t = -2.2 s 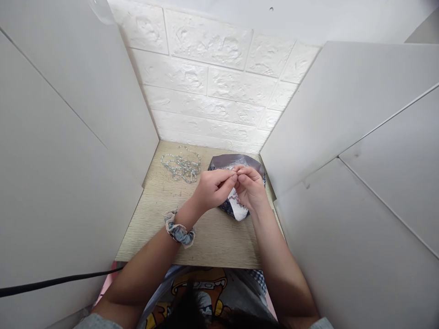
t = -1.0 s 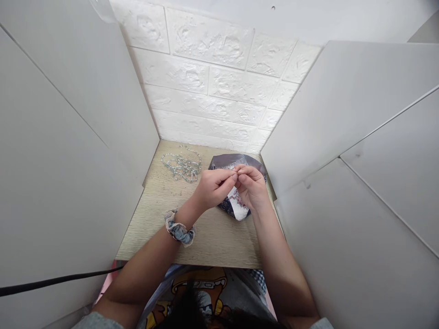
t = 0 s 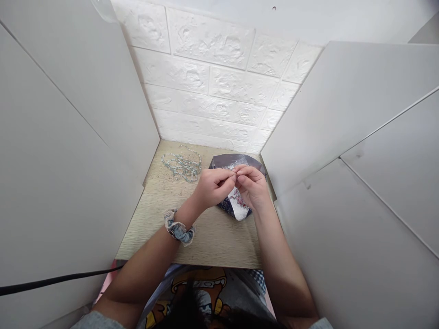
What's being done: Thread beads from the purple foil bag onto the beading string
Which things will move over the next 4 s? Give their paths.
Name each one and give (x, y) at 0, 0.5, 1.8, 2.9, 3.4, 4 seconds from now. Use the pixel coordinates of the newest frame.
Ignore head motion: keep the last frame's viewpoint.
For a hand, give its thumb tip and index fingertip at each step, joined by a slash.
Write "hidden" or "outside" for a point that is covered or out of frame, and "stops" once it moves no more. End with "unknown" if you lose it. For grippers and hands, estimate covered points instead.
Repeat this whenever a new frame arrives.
purple foil bead bag: (237, 190) (237, 190) (237, 190) (238, 180) stops
thin beading string: (235, 174) (235, 175) (230, 172) (221, 181) stops
left hand: (235, 178)/(232, 189) (234, 179)/(231, 189) (231, 174)/(225, 185) (218, 183)/(212, 188) stops
right hand: (239, 179)/(240, 176) (238, 179)/(239, 176) (234, 174)/(233, 174) (230, 185)/(225, 181) (239, 185)/(230, 185) (228, 179)/(223, 179)

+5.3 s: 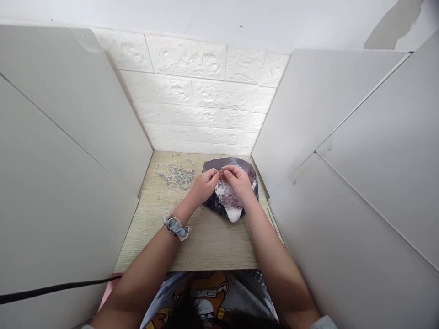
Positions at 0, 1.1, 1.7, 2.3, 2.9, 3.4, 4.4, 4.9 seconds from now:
left hand: (219, 174)/(221, 181) (222, 175)/(220, 183) (222, 177)/(219, 185) (221, 175)/(214, 190) (216, 179)/(220, 184) (219, 175)/(224, 168) stops
right hand: (224, 171)/(222, 170) (222, 177)/(224, 173) (221, 179)/(223, 175) (220, 181)/(221, 178) (219, 179)/(220, 177) stops

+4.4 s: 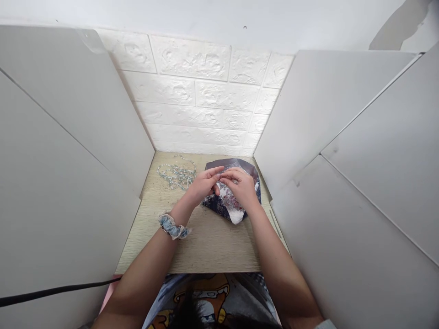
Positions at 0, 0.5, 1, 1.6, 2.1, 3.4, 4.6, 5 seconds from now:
thin beading string: (219, 177) (220, 177) (222, 176) (221, 175) (211, 168) (223, 172) stops
left hand: (224, 174)/(225, 168) (225, 174)/(226, 167) (225, 178)/(228, 172) (223, 171)/(225, 182) (213, 165)/(212, 173) (225, 173)/(226, 176) stops
right hand: (222, 178)/(219, 177) (223, 177)/(220, 176) (225, 176)/(220, 180) (225, 175)/(224, 180) (225, 193)/(225, 197) (228, 173)/(225, 172) (226, 174)/(225, 172) (224, 177)/(223, 175)

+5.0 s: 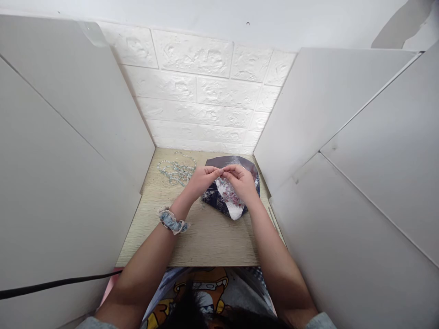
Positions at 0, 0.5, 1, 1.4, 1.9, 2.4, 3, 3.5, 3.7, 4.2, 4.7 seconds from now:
thin beading string: (222, 171) (221, 172) (224, 172) (221, 181) (206, 182) (206, 184) (205, 182) (207, 182) (208, 182) (210, 181) (215, 181)
left hand: (225, 170)/(226, 177) (224, 171)/(222, 179) (225, 172)/(225, 180) (224, 183)/(221, 191) (209, 185)/(207, 193) (209, 186)/(207, 195) (210, 185)/(207, 194) (209, 184)/(208, 193) (209, 184)/(209, 193) (211, 182)/(211, 192) (218, 183)/(216, 192)
right hand: (224, 174)/(223, 172) (225, 174)/(223, 176) (229, 170)/(225, 173) (227, 191)/(224, 192) (232, 187)/(229, 188) (215, 193)/(211, 192) (217, 181)/(211, 183) (213, 181)/(210, 183) (211, 181)/(209, 184) (210, 184)/(208, 185) (213, 184)/(209, 186)

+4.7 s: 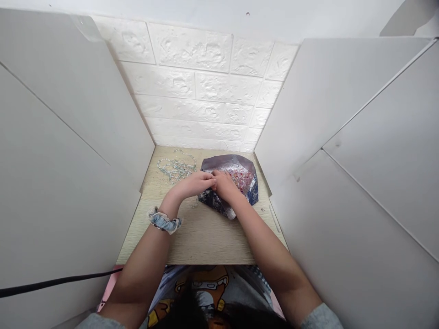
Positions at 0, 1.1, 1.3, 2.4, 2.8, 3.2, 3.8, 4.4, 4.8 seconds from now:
thin beading string: (215, 179) (215, 168) stops
left hand: (218, 182)/(215, 191) (218, 168)/(219, 174) (218, 169)/(220, 175) stops
right hand: (213, 183)/(209, 185) (221, 166)/(216, 165) (220, 167)/(215, 166) stops

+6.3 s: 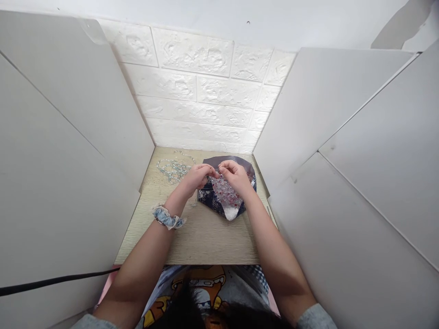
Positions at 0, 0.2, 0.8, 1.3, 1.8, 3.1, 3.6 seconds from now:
thin beading string: (217, 172) (218, 170) (210, 169) (207, 169) (209, 169) (217, 168) (219, 168)
left hand: (214, 171)/(216, 175) (219, 171)/(216, 177) (211, 170)/(211, 177) (208, 170)/(207, 177) (209, 171)/(209, 179) (219, 168)/(219, 175) (222, 168)/(218, 176)
right hand: (221, 168)/(219, 170) (220, 168)/(219, 169) (215, 184)/(212, 186) (228, 186)/(224, 187) (224, 188)/(221, 191) (224, 166)/(224, 168) (223, 168)/(223, 169)

